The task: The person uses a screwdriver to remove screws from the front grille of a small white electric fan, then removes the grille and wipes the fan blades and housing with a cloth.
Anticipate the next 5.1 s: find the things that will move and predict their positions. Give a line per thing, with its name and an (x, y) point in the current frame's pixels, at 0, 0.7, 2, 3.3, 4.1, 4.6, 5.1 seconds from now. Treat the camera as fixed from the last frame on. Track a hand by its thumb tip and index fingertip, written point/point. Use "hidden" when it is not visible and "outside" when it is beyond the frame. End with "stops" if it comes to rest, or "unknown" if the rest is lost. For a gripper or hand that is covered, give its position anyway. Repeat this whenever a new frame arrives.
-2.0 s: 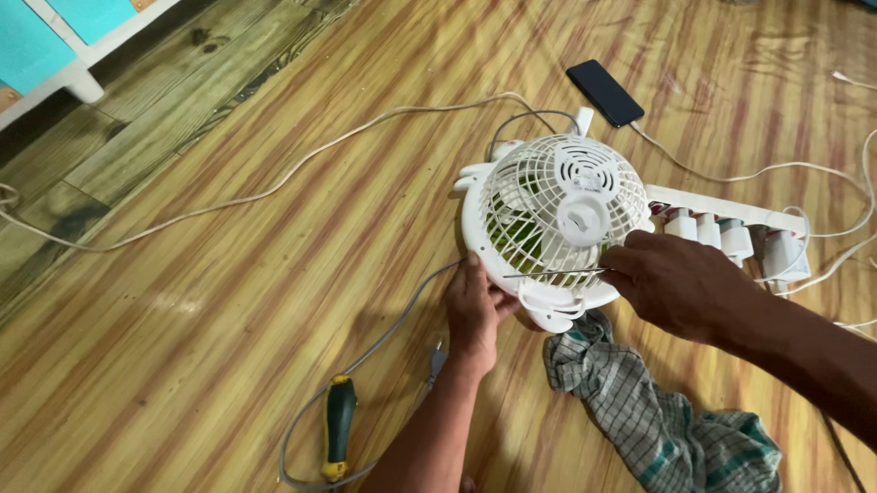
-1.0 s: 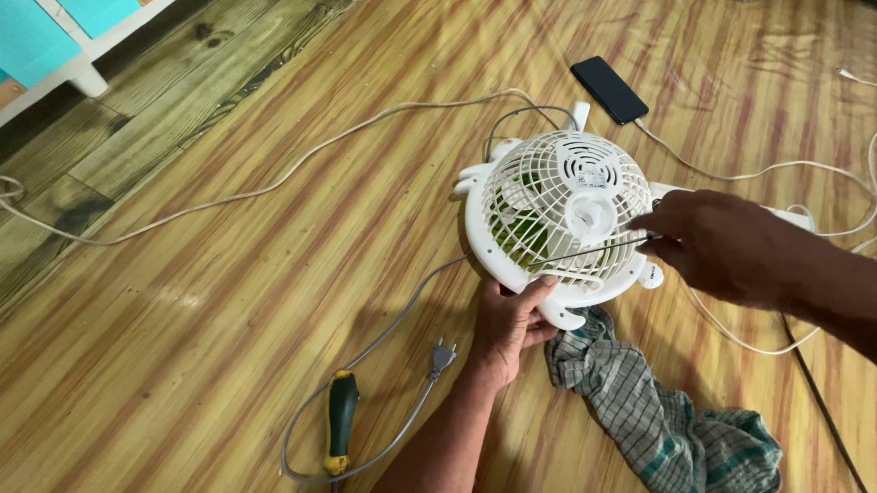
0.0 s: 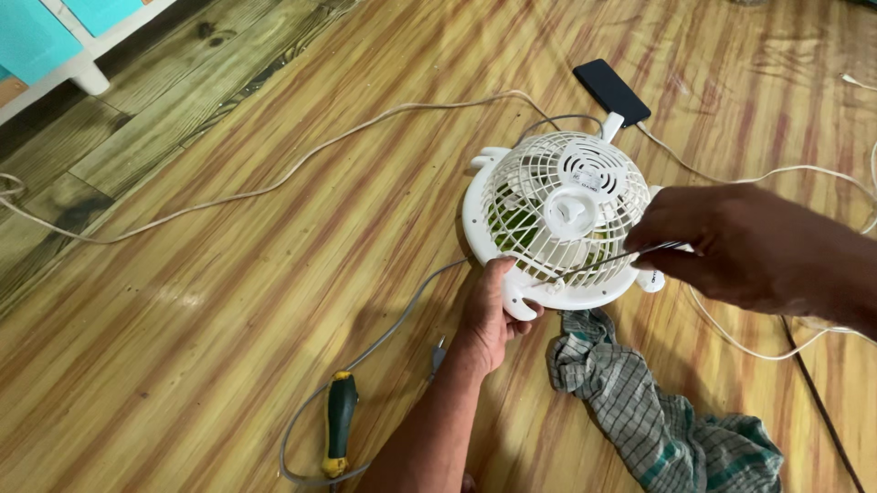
thin blue-handled screwdriver: (617, 257) (564, 265) (577, 264) (538, 292) (543, 291) (532, 297) (528, 298)
left hand: (509, 259)/(526, 272) (499, 257)/(528, 275) (531, 311)/(529, 298) stops
right hand: (635, 272)/(618, 252) (582, 271)/(565, 252) (589, 268)/(573, 249) (579, 308)/(559, 289) (572, 299)/(569, 291) (582, 312)/(554, 284) (563, 315)/(549, 298)

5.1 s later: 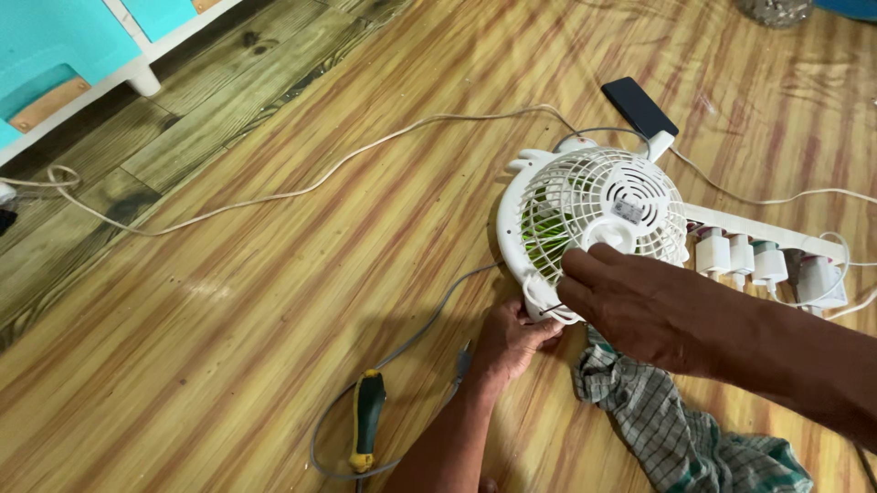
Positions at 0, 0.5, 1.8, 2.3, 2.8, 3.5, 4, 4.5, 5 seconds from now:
thin blue-handled screwdriver: (559, 305) (565, 306) (564, 304) (569, 307) (568, 306) (549, 310) (559, 308) (640, 286) (665, 302)
left hand: (560, 321)/(553, 308) (559, 320)/(554, 303) (553, 318)/(548, 306) (551, 316)/(551, 299) (554, 317)/(552, 303) (548, 316)/(547, 300) (547, 317)/(547, 301) (549, 317)/(546, 310) (535, 299)/(529, 296)
right hand: (594, 323)/(580, 307) (608, 323)/(600, 306) (604, 319)/(587, 296) (599, 318)/(589, 295) (606, 325)/(609, 320) (583, 332)/(596, 331) (594, 334)/(609, 329) (698, 294)/(676, 289) (707, 309)/(694, 305)

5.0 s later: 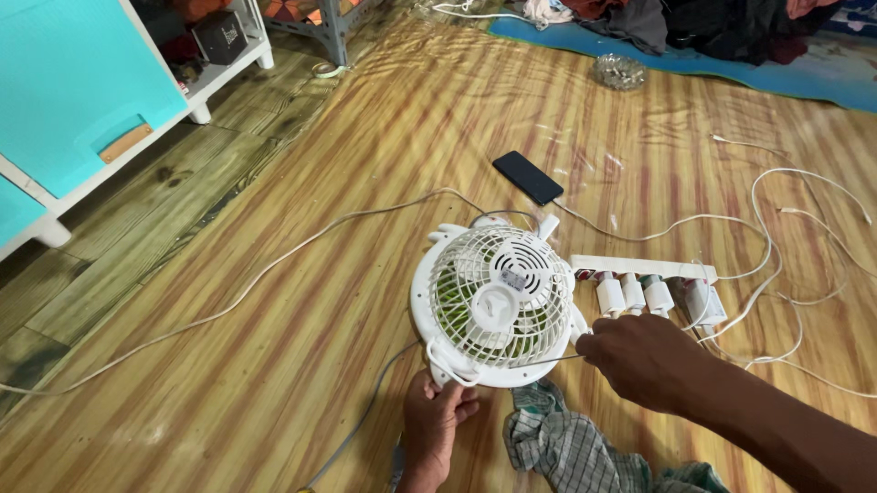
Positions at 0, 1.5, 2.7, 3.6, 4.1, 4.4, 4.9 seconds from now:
thin blue-handled screwdriver: (567, 357) (565, 367) (562, 363) (540, 353) (487, 289) (481, 304) (509, 321)
left hand: (461, 377)/(459, 374) (436, 345)/(456, 348) (465, 354)/(469, 343) (442, 346)/(451, 347) (431, 340)/(440, 354) (432, 346)/(440, 357) (456, 356)/(464, 365)
right hand: (600, 357)/(592, 355) (592, 378)/(590, 371) (597, 377)/(581, 367) (579, 365)/(569, 351) (491, 305)/(493, 262) (487, 323)/(487, 277) (508, 335)/(494, 282)

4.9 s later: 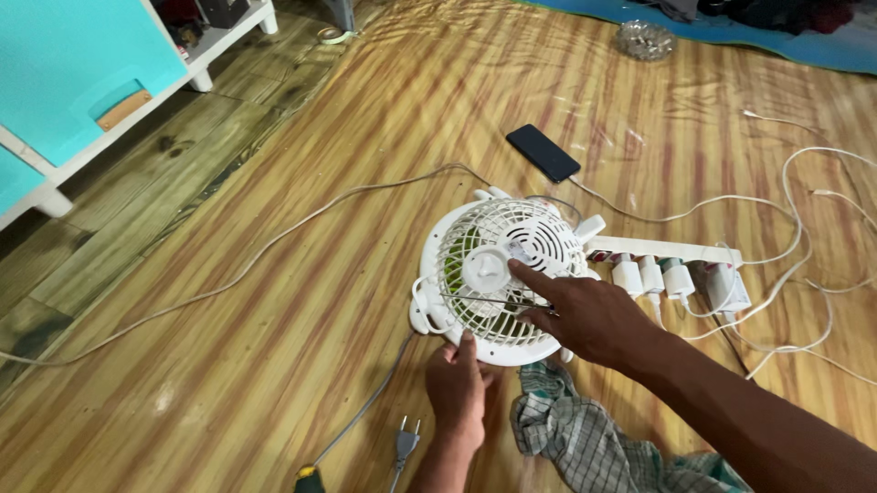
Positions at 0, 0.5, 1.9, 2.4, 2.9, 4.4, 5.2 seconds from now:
thin blue-handled screwdriver: (523, 304) (560, 335) (497, 351) (511, 345) (497, 352) (504, 346) (503, 342)
left hand: (467, 337)/(474, 347) (468, 334)/(475, 333) stops
right hand: (522, 318)/(509, 263) (588, 347)/(580, 338) (525, 364)/(545, 348) (552, 361)/(573, 338) (544, 355)/(555, 346) (537, 348)/(528, 332) (545, 348)/(532, 342)

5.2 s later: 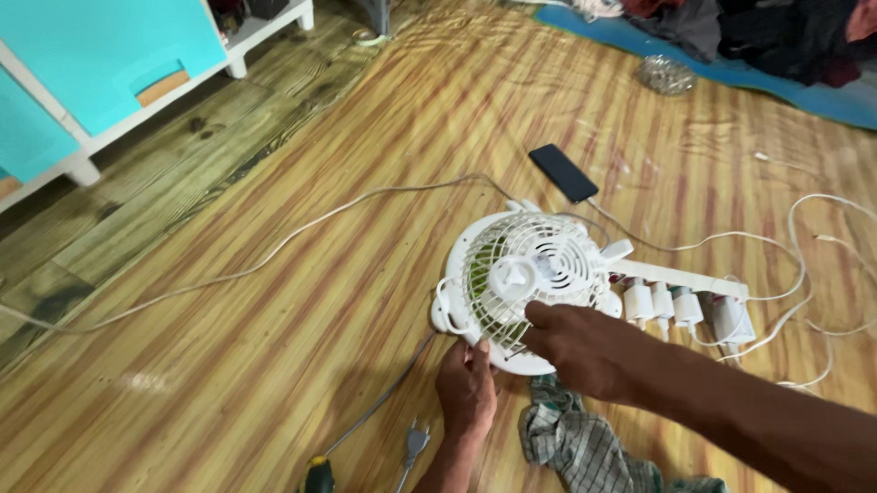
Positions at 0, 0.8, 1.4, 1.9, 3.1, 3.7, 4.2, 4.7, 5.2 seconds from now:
small white electric fan: (529, 292) (526, 289) (532, 278) (520, 297) (522, 284) (518, 285) (512, 285) stops
thin blue-handled screwdriver: (519, 352) (521, 348) (527, 338) (563, 302) (554, 273) (525, 401) (560, 372) (526, 387) (589, 365)
grey and green checkered cloth: (598, 455) (598, 455) (598, 455) (598, 455) (598, 455) (580, 442) (632, 459) (648, 447) (625, 446)
left hand: (482, 341)/(489, 342) (481, 336)/(487, 338) (487, 330)/(492, 335) (480, 345)/(483, 343) (491, 341)/(503, 343) (484, 336)/(492, 333) (473, 333)/(476, 327) (472, 328)/(476, 324) (467, 329)/(468, 322)
right hand: (561, 361)/(548, 354) (561, 354)/(550, 344) (562, 345)/(549, 331) (604, 328)/(597, 320) (560, 296)/(582, 252) (538, 424)/(554, 398) (590, 386)/(591, 378) (537, 395)/(530, 394) (594, 358)/(590, 359)

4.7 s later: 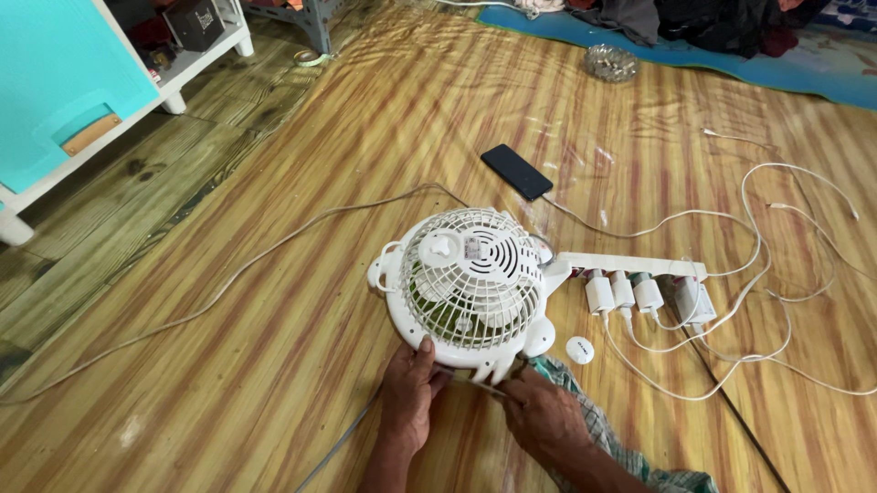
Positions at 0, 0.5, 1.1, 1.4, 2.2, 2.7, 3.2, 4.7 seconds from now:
thin blue-handled screwdriver: (491, 389) (546, 360) (548, 250) (540, 286) (553, 304) (554, 303) (553, 308) (489, 408)
grey and green checkered cloth: (603, 438) (578, 433) stops
left hand: (428, 338)/(435, 332) (422, 340)/(427, 331) (406, 331)/(409, 325) (425, 339)/(442, 349) (402, 337)/(425, 333) (401, 335)/(427, 330) (402, 332)/(432, 331) (411, 339)/(431, 335)
right hand: (501, 396)/(496, 396) (550, 353)/(547, 355) (537, 277)/(542, 276) (535, 303)/(539, 293) (534, 327)/(532, 305) (530, 326)/(529, 303) (532, 333)/(531, 329) (492, 423)/(500, 419)

